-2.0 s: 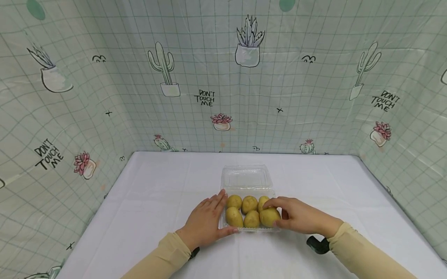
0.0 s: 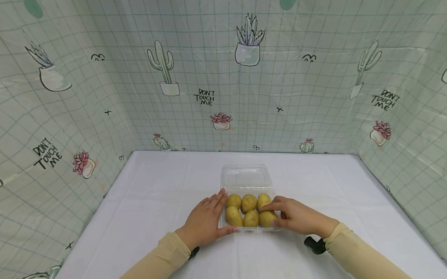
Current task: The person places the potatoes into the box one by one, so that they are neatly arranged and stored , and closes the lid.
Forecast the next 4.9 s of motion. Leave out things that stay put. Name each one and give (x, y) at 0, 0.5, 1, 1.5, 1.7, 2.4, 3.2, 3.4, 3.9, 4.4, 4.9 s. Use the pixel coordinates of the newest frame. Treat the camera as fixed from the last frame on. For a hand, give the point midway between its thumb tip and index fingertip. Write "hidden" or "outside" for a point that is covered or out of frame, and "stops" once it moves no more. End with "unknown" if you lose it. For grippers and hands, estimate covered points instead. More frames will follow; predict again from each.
left hand: (234, 210) (234, 210) (233, 209) (234, 209) (233, 207) (233, 192) (234, 182) (234, 180) (233, 175) (232, 178) (231, 189)
right hand: (266, 215) (266, 215) (269, 211) (274, 200) (274, 198) (272, 191) (268, 184) (269, 181) (273, 178) (276, 183) (280, 192)

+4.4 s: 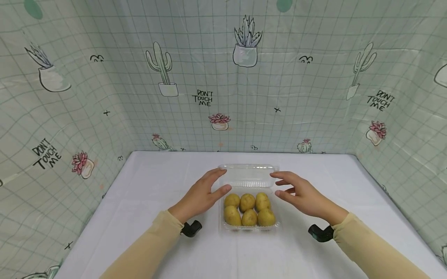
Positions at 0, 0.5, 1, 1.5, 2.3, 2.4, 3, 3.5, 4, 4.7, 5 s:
clear plastic box with hinged lid: (248, 198) (249, 202) (249, 203) (249, 206) stops
left hand: (230, 178) (229, 188) (227, 192) (225, 199) (223, 199) (223, 198) (225, 201) (227, 200) (227, 205) stops
right hand: (273, 183) (278, 191) (281, 195) (283, 201) (284, 201) (283, 201) (280, 201) (276, 202) (276, 205) stops

